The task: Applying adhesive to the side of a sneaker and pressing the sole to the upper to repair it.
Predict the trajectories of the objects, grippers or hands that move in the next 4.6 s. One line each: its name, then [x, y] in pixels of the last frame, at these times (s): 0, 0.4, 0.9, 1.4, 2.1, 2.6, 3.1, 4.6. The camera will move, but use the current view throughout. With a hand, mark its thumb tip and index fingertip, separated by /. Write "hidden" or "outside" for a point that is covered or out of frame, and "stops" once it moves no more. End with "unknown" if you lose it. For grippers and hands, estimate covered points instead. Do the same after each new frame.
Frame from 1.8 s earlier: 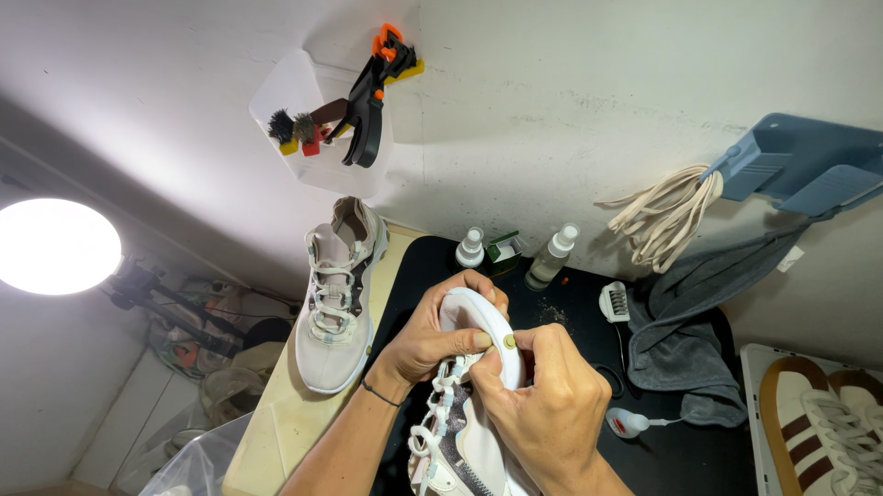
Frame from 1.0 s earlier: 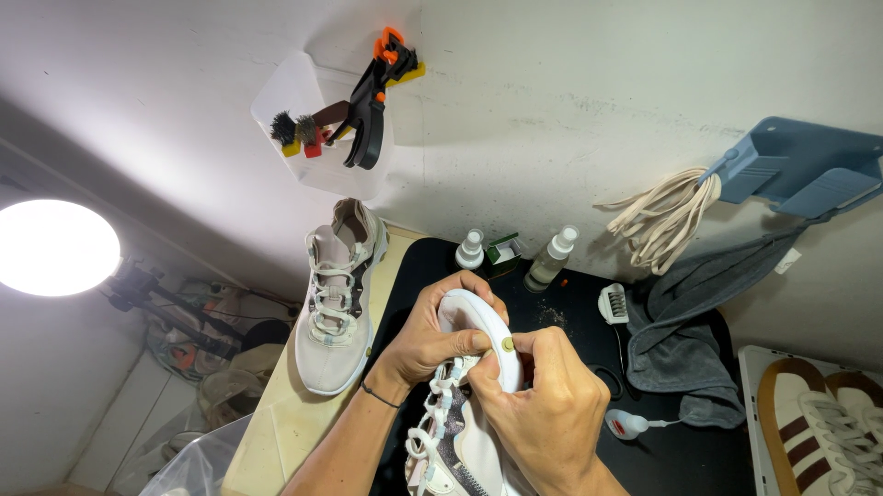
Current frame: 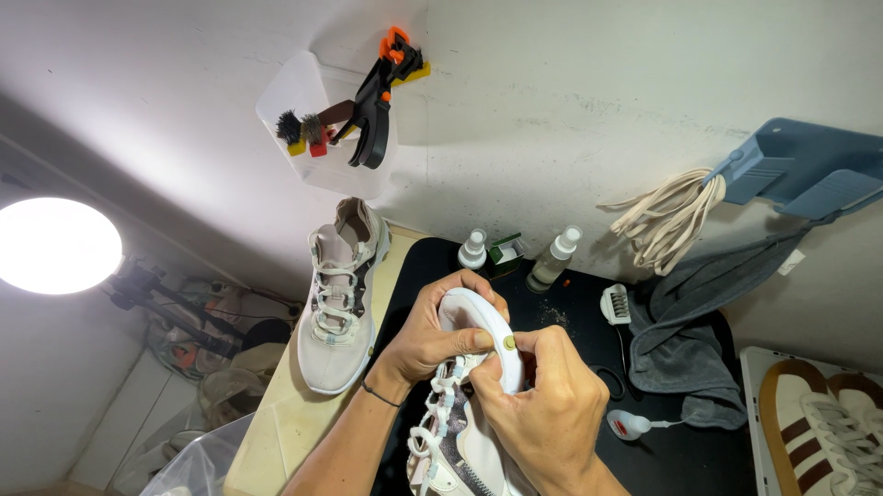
left hand: [490, 338]/[490, 305] [485, 349]/[490, 310] stops

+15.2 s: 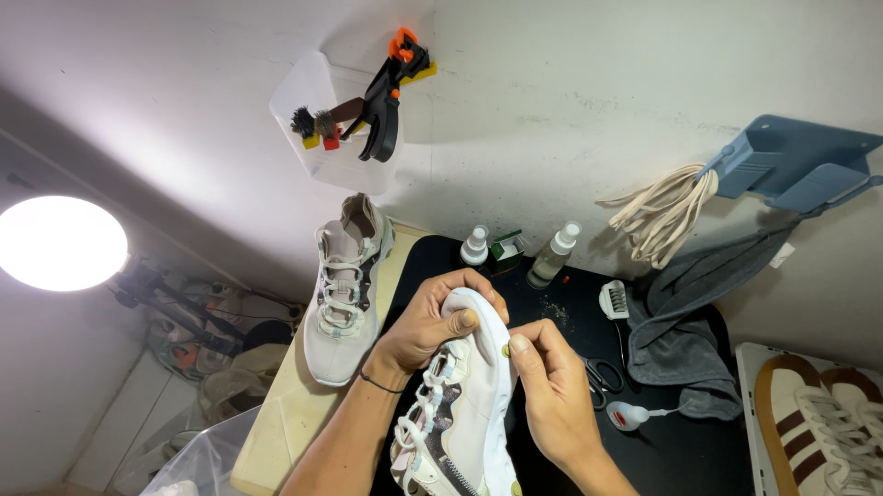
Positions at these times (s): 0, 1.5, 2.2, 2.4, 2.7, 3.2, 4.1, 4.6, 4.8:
white and beige sneaker: [462, 406] [526, 426] [525, 423] [525, 422] [523, 421] [519, 406] [524, 410] [517, 406] [513, 405]
left hand: [476, 316]/[490, 303] [548, 369]/[529, 374] [528, 368]/[526, 376] [554, 368]/[529, 374] [536, 353]/[515, 374] [525, 339]/[504, 361] [526, 368]/[490, 391] [508, 359]/[475, 380] [505, 357]/[475, 377]
right hand: [518, 338]/[507, 357] [589, 352]/[553, 330] [589, 355]/[552, 329] [586, 356]/[548, 331] [587, 352]/[548, 332] [567, 348]/[535, 313] [567, 342]/[529, 324] [541, 366]/[523, 323] [540, 364]/[521, 322]

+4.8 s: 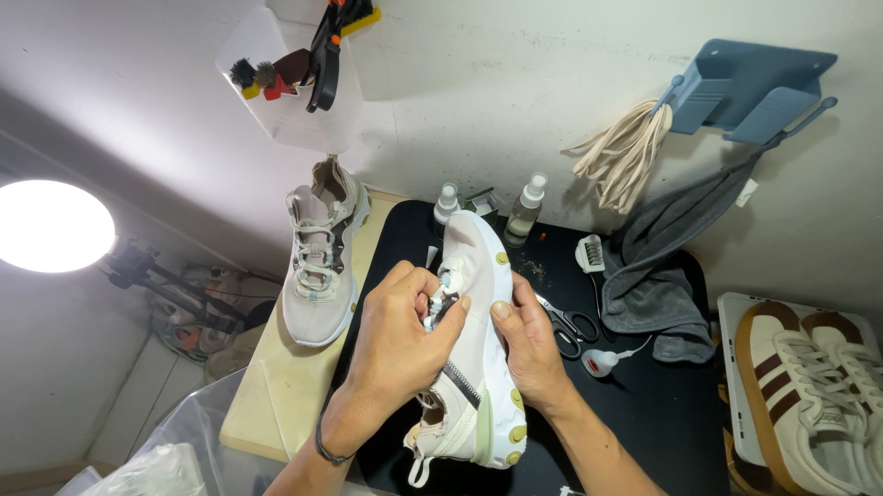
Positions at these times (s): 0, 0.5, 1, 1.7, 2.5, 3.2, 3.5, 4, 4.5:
white and beige sneaker: [473, 346] [469, 338] [467, 335] [467, 332] [465, 329] [456, 343] stops
left hand: [462, 300]/[432, 319] [471, 326]/[446, 298] [468, 326]/[445, 293] [469, 341]/[441, 278] [470, 325]/[439, 269] [452, 293]/[440, 269] [447, 299]/[441, 273] stops
right hand: [498, 306]/[485, 271] [499, 303]/[492, 270] [498, 304]/[497, 270] [496, 307]/[502, 272] [494, 311]/[503, 274] [469, 325]/[484, 267] [471, 330]/[471, 272] [467, 335]/[469, 278] [471, 333]/[458, 288]

